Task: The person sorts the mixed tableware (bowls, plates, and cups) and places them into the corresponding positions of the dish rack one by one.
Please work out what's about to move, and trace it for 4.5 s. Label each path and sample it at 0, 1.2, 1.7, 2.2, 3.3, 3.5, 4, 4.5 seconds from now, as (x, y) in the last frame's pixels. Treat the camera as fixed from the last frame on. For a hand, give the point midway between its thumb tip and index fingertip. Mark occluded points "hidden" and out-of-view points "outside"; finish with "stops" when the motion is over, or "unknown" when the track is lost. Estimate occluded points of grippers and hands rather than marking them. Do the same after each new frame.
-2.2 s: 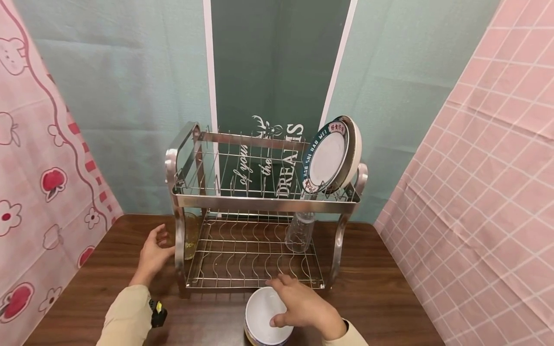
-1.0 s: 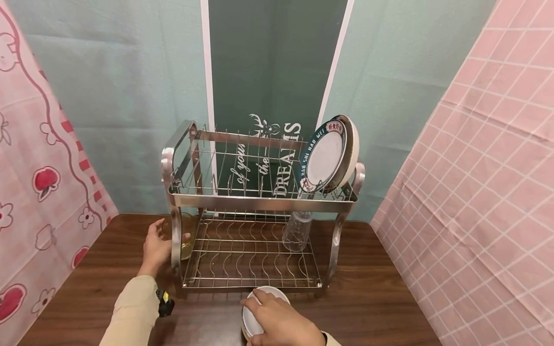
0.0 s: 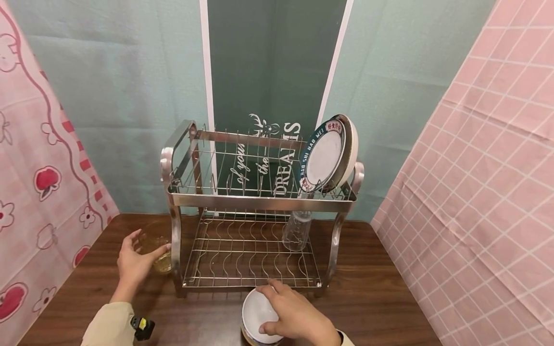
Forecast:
amber glass cup: (157, 253) (148, 273) (151, 286) (165, 291) (200, 277) (208, 276) (221, 265) (234, 262)
left hand: (153, 238) (140, 271) (145, 284) (159, 290) (197, 278) (205, 274) (219, 263) (229, 261)
right hand: (262, 316) (278, 293) (283, 287) (286, 281) (290, 276) (288, 276) (277, 274) (270, 276)

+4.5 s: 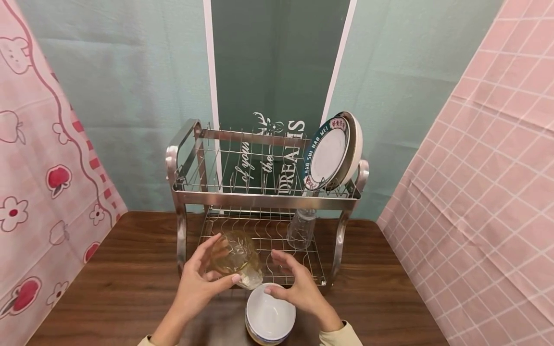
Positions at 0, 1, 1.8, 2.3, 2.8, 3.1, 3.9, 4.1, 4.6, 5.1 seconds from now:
amber glass cup: (238, 259) (251, 267) (251, 271) (252, 278) (254, 283) (255, 286) (259, 292) (259, 292) (258, 292) (261, 287)
left hand: (233, 258) (238, 263) (235, 265) (238, 271) (249, 285) (251, 287) (252, 296) stops
right hand: (274, 274) (266, 280) (267, 283) (272, 287) (276, 288) (277, 289) (274, 295) (273, 295) (273, 291) (283, 282)

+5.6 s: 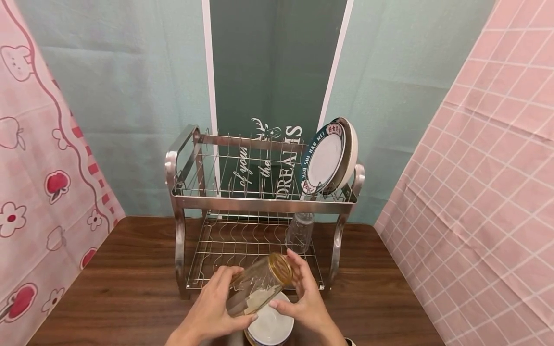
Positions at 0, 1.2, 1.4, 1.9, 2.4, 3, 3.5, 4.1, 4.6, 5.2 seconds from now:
amber glass cup: (260, 286) (264, 287) (264, 287) (268, 284) (273, 273) (280, 258) (280, 249) (277, 244) (274, 237) (275, 237)
right hand: (285, 279) (282, 278) (282, 278) (288, 273) (292, 265) (295, 253) (292, 244) (287, 238) (284, 231) (284, 229)

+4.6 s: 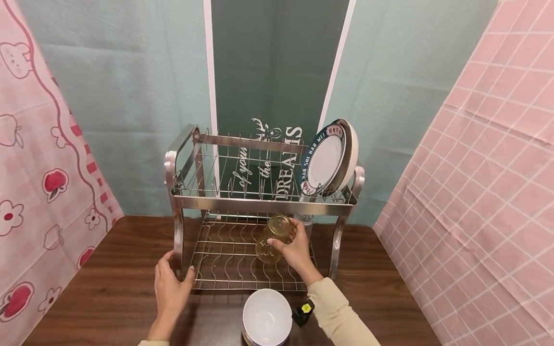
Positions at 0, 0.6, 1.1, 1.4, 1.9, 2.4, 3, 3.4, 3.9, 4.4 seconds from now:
right hand: (284, 232) (283, 230) (280, 225) (279, 224) (278, 221) (277, 222) (277, 222) (277, 222) (280, 225) (285, 228)

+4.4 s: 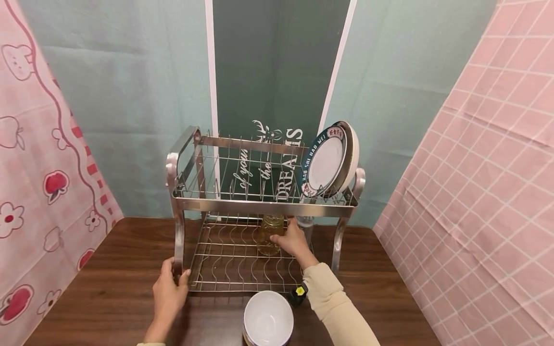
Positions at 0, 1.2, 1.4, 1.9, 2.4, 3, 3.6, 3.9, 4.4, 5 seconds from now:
right hand: (285, 230) (276, 272) (275, 279) (272, 295) (271, 312) (272, 338) outside outside (279, 345) (279, 336)

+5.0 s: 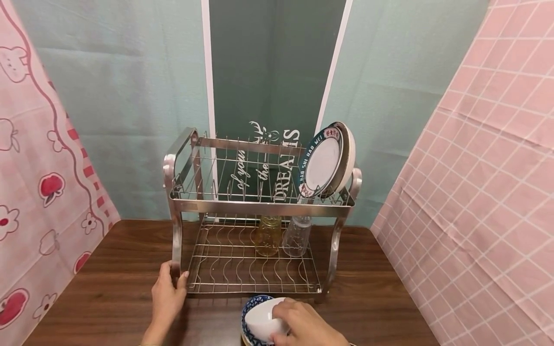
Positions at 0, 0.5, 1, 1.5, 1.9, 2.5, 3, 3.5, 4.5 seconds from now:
small white bowl: (267, 320) (270, 311) (280, 286) (287, 272) (290, 265) stops
right hand: (277, 336) (284, 318) (295, 297) (301, 280) (304, 269) (306, 266) stops

